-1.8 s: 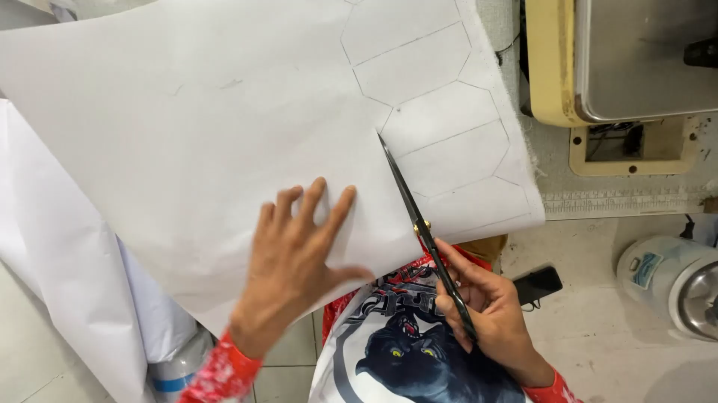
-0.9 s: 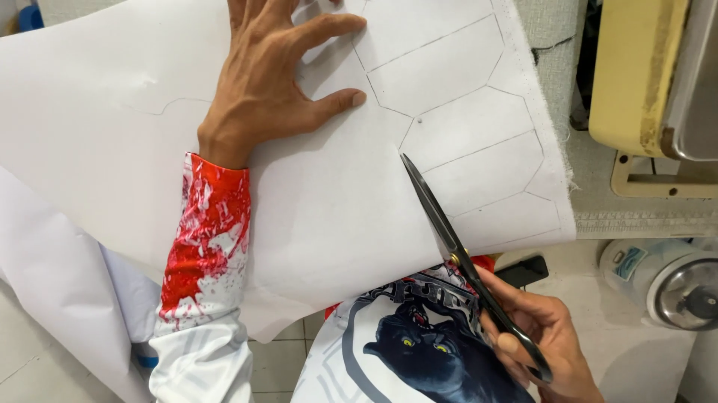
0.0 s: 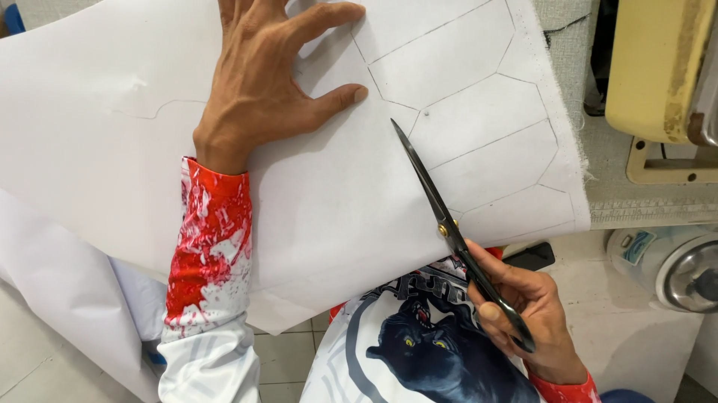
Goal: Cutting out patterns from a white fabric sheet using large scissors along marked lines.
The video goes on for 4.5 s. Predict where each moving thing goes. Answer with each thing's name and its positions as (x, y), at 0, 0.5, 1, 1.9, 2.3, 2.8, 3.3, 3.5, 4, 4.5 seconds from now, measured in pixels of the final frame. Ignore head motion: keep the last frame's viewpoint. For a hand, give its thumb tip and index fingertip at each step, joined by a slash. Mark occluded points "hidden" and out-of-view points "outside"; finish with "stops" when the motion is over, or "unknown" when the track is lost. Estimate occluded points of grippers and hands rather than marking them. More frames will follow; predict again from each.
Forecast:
large black scissors: (450, 229) (447, 231) (446, 229) (439, 227) (441, 228) (440, 221) (453, 229) (454, 223) (445, 215) (443, 211)
large white fabric sheet: (252, 162) (260, 155) stops
right hand: (479, 311)/(467, 241) (464, 316)/(464, 244) (463, 312)/(462, 244) (454, 310)/(457, 242) (460, 310)/(456, 242) (465, 306)/(456, 237) (483, 314)/(473, 244) (492, 299)/(471, 234) (486, 291)/(465, 229) (470, 292)/(464, 225)

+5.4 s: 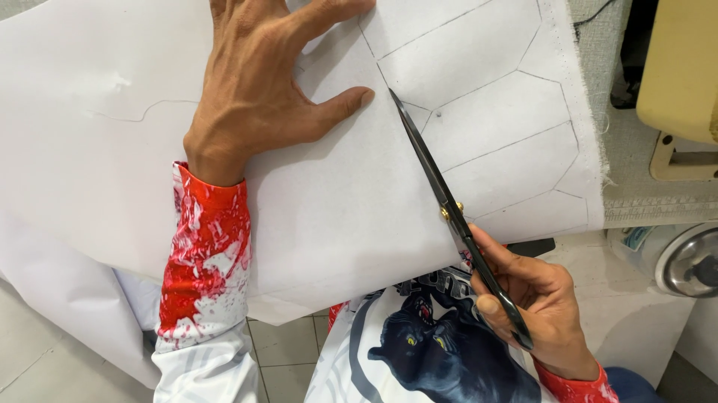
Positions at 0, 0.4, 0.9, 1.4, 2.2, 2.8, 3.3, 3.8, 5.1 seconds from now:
large black scissors: (453, 212) (452, 211) (447, 209) (446, 200) (449, 202) (440, 188) (439, 185) (436, 176) (432, 165)
left hand: (368, 86)/(361, 5) (368, 86)/(361, 5) (368, 88)/(363, 7) (370, 87)/(362, 5) (375, 86)/(363, 4) (372, 86)/(364, 3) (369, 85)/outside (372, 85)/outside (372, 84)/outside
right hand: (479, 303)/(475, 228) (475, 304)/(476, 228) (463, 297)/(468, 224) (466, 286)/(463, 216) (474, 292)/(467, 217) (462, 281)/(462, 206) (461, 272)/(457, 201) (456, 268)/(459, 196) (457, 258)/(457, 181)

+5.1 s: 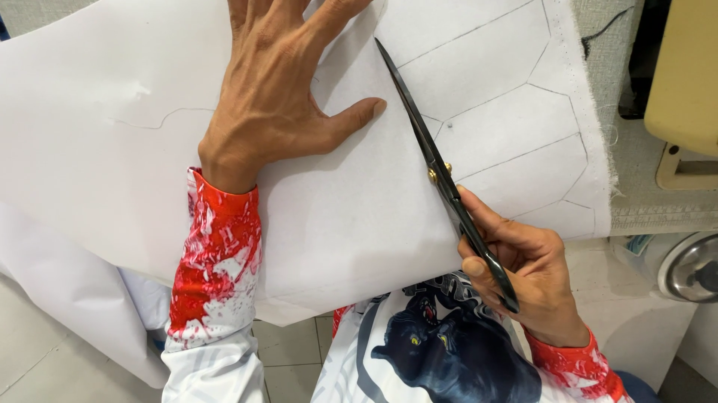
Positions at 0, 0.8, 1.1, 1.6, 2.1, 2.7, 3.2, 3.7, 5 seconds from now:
large black scissors: (441, 175) (434, 164) (434, 163) (428, 153) (425, 141) (440, 172) (464, 244) (462, 237) (454, 233)
large white fabric sheet: (265, 168) (266, 168) (268, 168) (268, 167) (268, 167) (278, 190) (300, 246) (284, 236) (284, 223)
left hand: (383, 95)/outside (389, 89)/outside (388, 91)/outside (388, 90)/outside (386, 95)/outside (413, 130)/outside (453, 218)/(436, 105) (422, 168)/(410, 97) (401, 149)/(392, 90)
right hand: (465, 266)/(464, 190) (455, 254)/(454, 179) (456, 251)/(455, 178) (443, 241)/(448, 169) (444, 229)/(446, 156) (452, 259)/(457, 184) (476, 327)/(479, 257) (473, 321)/(477, 250) (464, 320)/(465, 248)

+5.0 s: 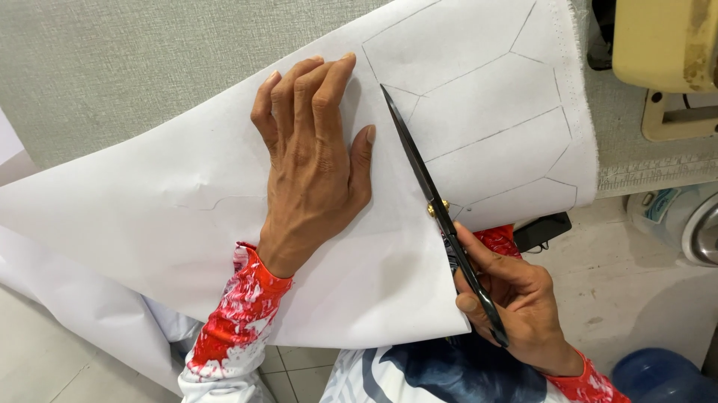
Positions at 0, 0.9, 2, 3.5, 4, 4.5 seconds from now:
large black scissors: (440, 209) (441, 207) (438, 198) (435, 189) (434, 188) (426, 176)
right hand: (456, 298)/(454, 224) (459, 292)/(459, 223) (460, 289)/(456, 215) (452, 281)/(455, 205) (456, 280)/(454, 206) (451, 269)/(447, 195)

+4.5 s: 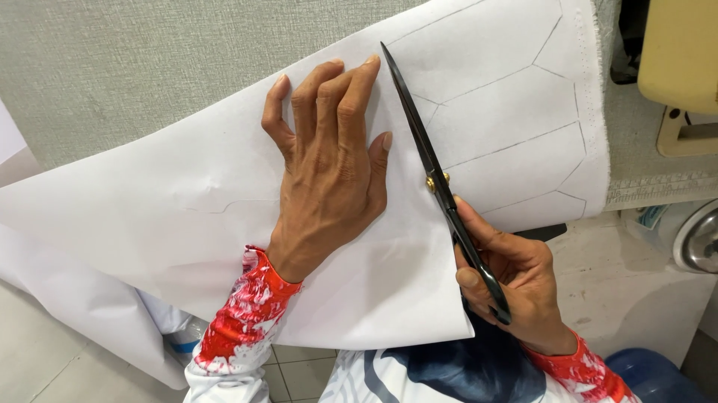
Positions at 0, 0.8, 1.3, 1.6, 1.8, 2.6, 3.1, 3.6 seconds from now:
large black scissors: (439, 182) (436, 169) (437, 164) (438, 169) (438, 166) (486, 47) (506, 10) outside
large white fabric sheet: (263, 213) (262, 212) (254, 215) (253, 215) (252, 214) (218, 175) (213, 137) (209, 111)
left hand: (381, 130)/(371, 66) (380, 130)/(373, 67) (379, 129)/(369, 64) (381, 128)/(367, 61) (379, 130)/(365, 62) (328, 5)/outside unknown
right hand: (461, 276)/(458, 201) (457, 263)/(455, 187) (457, 255)/(457, 182) (460, 258)/(457, 184) (458, 255)/(455, 181) (491, 150)/(508, 67) (501, 114)/(525, 54) (503, 87)/(521, 16)

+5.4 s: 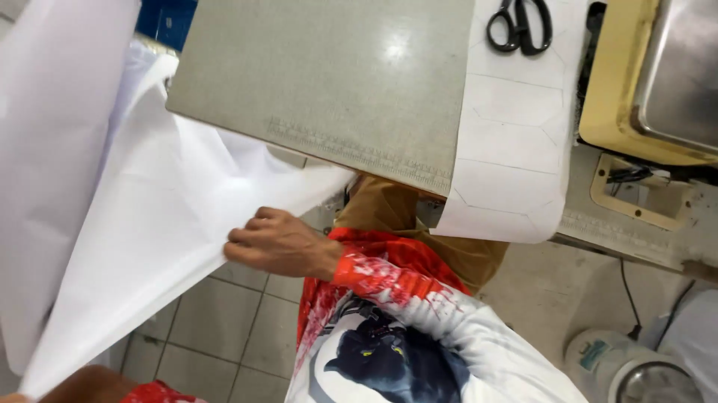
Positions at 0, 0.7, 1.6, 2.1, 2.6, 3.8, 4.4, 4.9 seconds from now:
large white fabric sheet: (157, 218) (279, 193) (291, 214) (288, 215) (292, 222) (298, 224) (339, 233) (413, 255)
left hand: outside/(7, 361) (323, 257)/(280, 215) (321, 260)/(309, 242) (312, 257)/(315, 253) (307, 274)/(307, 257) (298, 261)/(297, 251) (324, 301)/(316, 272) (370, 312)/(363, 285)
right hand: (229, 249)/(237, 253) (311, 227)/(319, 225) (326, 229)/(334, 227) (327, 224)/(327, 224) (318, 246)/(327, 215) (326, 220)/(326, 214) (401, 233)/(396, 242) (472, 260)/(465, 266)

